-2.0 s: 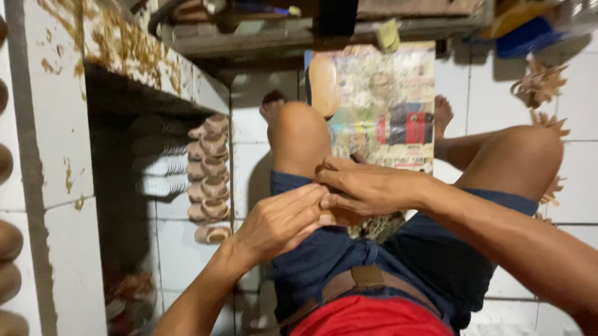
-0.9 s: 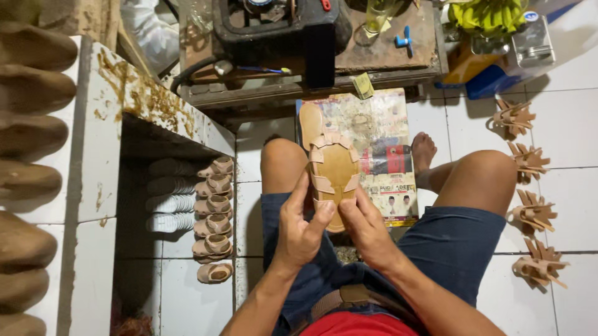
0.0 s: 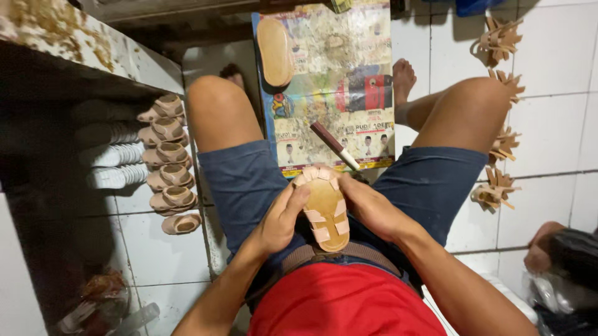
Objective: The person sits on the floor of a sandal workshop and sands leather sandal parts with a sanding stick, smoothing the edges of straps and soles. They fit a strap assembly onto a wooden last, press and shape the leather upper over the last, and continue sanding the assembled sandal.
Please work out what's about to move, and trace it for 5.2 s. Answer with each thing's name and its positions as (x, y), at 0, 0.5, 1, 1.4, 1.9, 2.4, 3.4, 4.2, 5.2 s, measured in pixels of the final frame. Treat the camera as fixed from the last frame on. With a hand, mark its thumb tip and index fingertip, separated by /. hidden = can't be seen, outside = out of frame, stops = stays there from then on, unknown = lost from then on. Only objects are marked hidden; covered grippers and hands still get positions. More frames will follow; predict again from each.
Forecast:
beige strappy sandal on wooden last: (324, 205) (325, 210) (334, 222) (300, 143) (304, 149) (303, 161) (350, 176) (309, 177) (334, 209)
left hand: (304, 188)/(323, 175) (311, 185)/(326, 188) (336, 207)/(342, 194) (255, 115)/(313, 95) (261, 125)/(312, 110) (275, 133)/(305, 115) (369, 204)/(327, 152) (272, 136)/(312, 119) (321, 196)/(327, 164)
right hand: (347, 175)/(319, 172) (339, 191)/(323, 172) (345, 207)/(339, 192) (347, 206)/(361, 165) (352, 176)/(347, 159) (346, 176)/(342, 172) (342, 136)/(328, 145) (333, 181)/(336, 155) (358, 200)/(343, 168)

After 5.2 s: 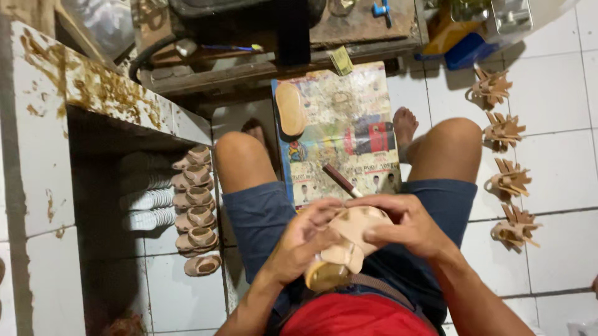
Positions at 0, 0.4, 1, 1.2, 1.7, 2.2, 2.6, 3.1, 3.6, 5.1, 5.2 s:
beige strappy sandal on wooden last: (344, 245) (359, 285) (367, 313) (378, 312) (367, 298) (374, 252) (297, 229) (227, 249) (199, 268) (187, 261) (187, 261)
beige strappy sandal on wooden last: (202, 265) (202, 265) (202, 265) (202, 265) (202, 265) (202, 265) (202, 265) (202, 265) hidden (258, 168) (262, 167)
maroon sanding stick with white handle: (342, 181) (342, 181) (342, 181) (342, 181) (342, 181) (342, 181) (342, 181) (342, 181) (347, 185) (275, 189) (261, 187)
left hand: (331, 232)/(336, 204) (361, 300)/(347, 261) (370, 335)/(361, 291) (369, 331)/(363, 293) (366, 317)/(365, 274) (374, 284)/(346, 218) (282, 244)/(267, 207) (210, 261)/(220, 236) (170, 266)/(169, 276) (240, 154)/(248, 139) (247, 152)/(255, 142)
right hand: (366, 237)/(351, 208) (364, 298)/(363, 254) outside/(382, 311) (393, 334)/(390, 276) (377, 325)/(380, 258) (386, 248)/(393, 215) (337, 207)/(331, 185) (330, 214)/(324, 206) (354, 203)/(351, 195) (289, 202)/(280, 181) (284, 198)/(271, 178)

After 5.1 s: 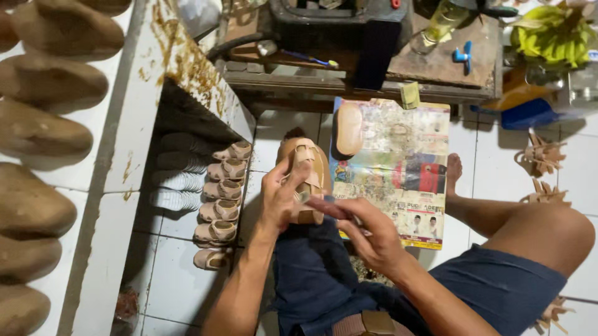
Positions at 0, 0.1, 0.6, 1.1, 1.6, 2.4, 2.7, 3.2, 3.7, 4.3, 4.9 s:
beige strappy sandal on wooden last: (305, 181) (308, 181) (311, 183) (314, 182) (316, 182) (317, 188) (317, 190) (315, 192) (309, 196) (316, 201) (315, 200)
maroon sanding stick with white handle: (329, 208) (315, 203) (341, 206) (348, 209) (330, 201) (329, 177) (349, 181) (327, 178) (395, 173) (355, 191) (363, 193)
left hand: (305, 165)/(311, 152) (310, 165)/(316, 157) (313, 165)/(317, 156) (334, 187)/(329, 159) (318, 167)/(324, 158) (316, 164)/(327, 168) (311, 164)/(326, 167) (304, 161)/(323, 167) (330, 206)/(321, 160) (344, 209)/(346, 175) (341, 208)/(341, 178)
right hand: (339, 224)/(337, 201) (334, 219)/(328, 196) (352, 215)/(347, 195) (356, 217)/(353, 196) (347, 220)/(346, 199) (344, 197)/(346, 177) (360, 196)/(362, 178) (342, 196)/(342, 174) (396, 189)/(394, 172) (368, 203)/(366, 184) (368, 200)/(365, 181)

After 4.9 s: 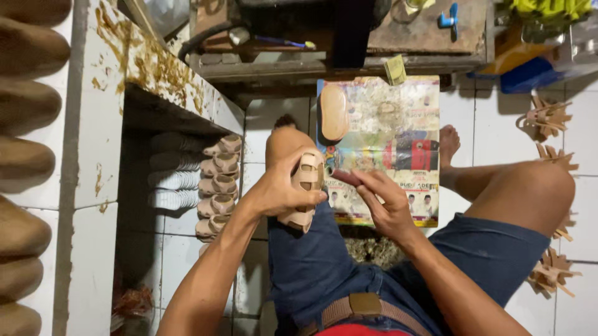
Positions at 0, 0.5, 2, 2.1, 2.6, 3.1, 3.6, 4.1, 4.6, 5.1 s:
beige strappy sandal on wooden last: (305, 189) (309, 168) (308, 166) (304, 162) (305, 166) (308, 173) (313, 183) (315, 188) (319, 181) (315, 174)
maroon sanding stick with white handle: (349, 178) (351, 173) (317, 178) (330, 173) (355, 169) (346, 173) (337, 183) (354, 187) (338, 176) (368, 178)
left hand: (324, 196)/(324, 165) (326, 198)/(324, 140) (324, 198)/(325, 147) (315, 190)/(316, 146) (315, 193)/(319, 149) (324, 193)/(321, 143) (325, 201)/(327, 154) (326, 204)/(329, 156) (335, 200)/(332, 152) (332, 192)/(331, 149)
right hand: (354, 185)/(348, 165) (360, 187)/(361, 165) (340, 188)/(335, 168) (340, 182)/(335, 162) (359, 176)/(356, 157) (352, 187)/(352, 164) (351, 193)/(345, 174) (358, 192)/(357, 172) (352, 195)/(353, 172) (368, 189)/(364, 171)

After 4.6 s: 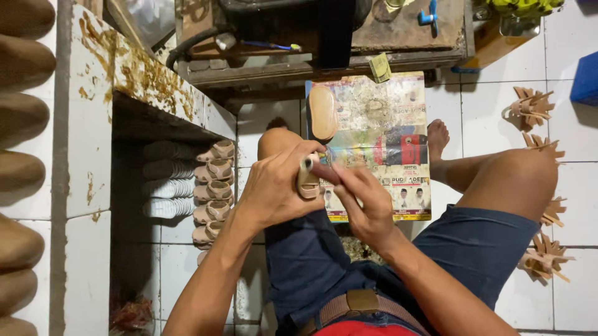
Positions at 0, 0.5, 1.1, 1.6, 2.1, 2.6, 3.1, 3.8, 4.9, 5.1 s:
beige strappy sandal on wooden last: (309, 178) (305, 172) (315, 192) (310, 192) (312, 188) (306, 194) (293, 183) (286, 173) (288, 178) (292, 176)
maroon sanding stick with white handle: (328, 174) (358, 174) (363, 158) (358, 203) (338, 222) (363, 208) (377, 189) (334, 193) (330, 175) (303, 190)
left hand: (326, 197)/(319, 149) (323, 189)/(319, 147) (306, 165)/(322, 158) (299, 169)/(314, 165) (298, 166)/(316, 164) (293, 172)/(308, 165) (274, 164)/(293, 158) (279, 156)/(260, 137) (284, 160)/(270, 137) (287, 160)/(274, 137)
right hand: (343, 192)/(342, 168) (359, 185)/(354, 167) (368, 178)/(370, 154) (367, 210)/(361, 190) (364, 223)/(355, 208) (372, 213)/(363, 193) (383, 199)/(381, 180) (340, 200)/(333, 184) (337, 182)/(324, 165) (331, 195)/(321, 178)

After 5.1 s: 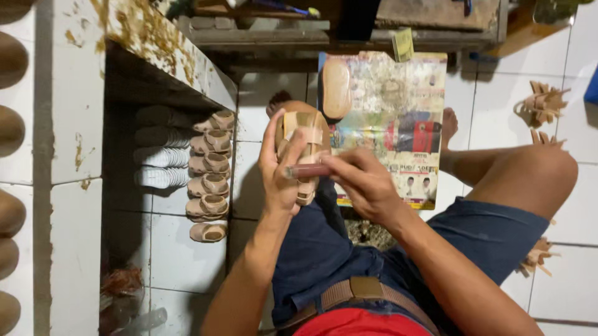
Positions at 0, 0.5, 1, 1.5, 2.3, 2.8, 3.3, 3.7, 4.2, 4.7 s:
beige strappy sandal on wooden last: (303, 154) (301, 157) (300, 157) (302, 160) (339, 206) (361, 195) (262, 175) (195, 233) (199, 225) (177, 235)
maroon sanding stick with white handle: (313, 170) (344, 158) (349, 145) (320, 141) (393, 157) (421, 255) (373, 209) (436, 174) (417, 189) (389, 109)
left hand: (299, 136)/(285, 110) (301, 139)/(286, 111) (301, 140)/(285, 113) (302, 143)/(285, 111) (339, 174)/(338, 143) (287, 142)/(362, 152) (259, 184)/(263, 167) (185, 218)/(178, 225) (188, 199)/(165, 241) (208, 193)/(206, 185)
right hand: (341, 177)/(335, 159) (355, 168)/(346, 148) (355, 155)/(350, 134) (344, 158)/(339, 136) (371, 179)/(362, 176) (382, 208)/(394, 183) (351, 196)/(360, 166) (410, 180)/(414, 166) (400, 193)/(409, 174) (368, 127)/(380, 90)

